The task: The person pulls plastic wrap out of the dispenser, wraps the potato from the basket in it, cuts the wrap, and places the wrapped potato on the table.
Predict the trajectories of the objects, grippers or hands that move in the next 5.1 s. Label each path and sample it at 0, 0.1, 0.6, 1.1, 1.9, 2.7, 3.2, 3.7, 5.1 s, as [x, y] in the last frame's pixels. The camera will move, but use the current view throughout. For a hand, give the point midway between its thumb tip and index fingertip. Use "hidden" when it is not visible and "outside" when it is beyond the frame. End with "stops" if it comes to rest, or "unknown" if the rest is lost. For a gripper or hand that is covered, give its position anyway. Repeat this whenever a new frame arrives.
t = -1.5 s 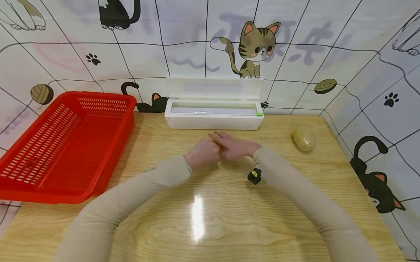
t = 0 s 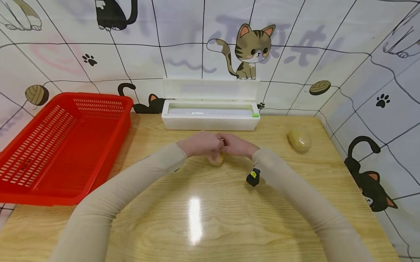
golden-brown potato: [216, 158] [216, 158] [216, 158] [219, 155] [221, 152] [225, 158] [225, 155] [225, 152] [217, 149]
clear plastic wrap sheet: [216, 154] [216, 154] [216, 154] [220, 150] [222, 148] [223, 155] [224, 153] [224, 151] [216, 147]
left hand: [218, 157] [218, 156] [223, 148] [228, 142] [217, 145] [222, 154] [225, 153] [226, 152] [222, 156]
right hand: [217, 146] [217, 146] [218, 146] [222, 136] [225, 138] [224, 142] [217, 142] [230, 138] [218, 151]

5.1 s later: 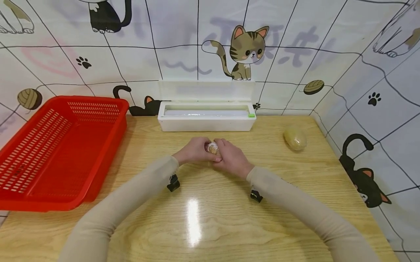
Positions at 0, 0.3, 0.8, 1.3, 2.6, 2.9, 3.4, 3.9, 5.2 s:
golden-brown potato: [213, 149] [213, 150] [213, 151] hidden hidden [215, 154] [216, 155] [212, 158] [211, 154]
clear plastic wrap sheet: [213, 148] [213, 148] [212, 150] [213, 156] hidden hidden [216, 153] [212, 157] [211, 154]
right hand: [215, 152] [214, 151] [210, 151] [213, 156] [220, 156] [218, 154] [220, 160] [214, 160] [216, 157]

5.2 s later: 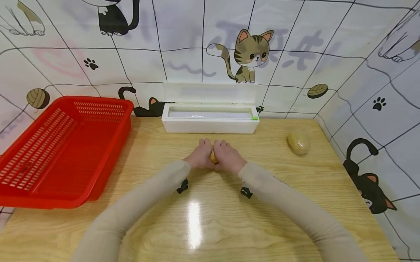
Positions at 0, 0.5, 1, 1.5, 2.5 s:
left hand: [217, 158] [216, 157] [211, 150] [209, 155] unknown

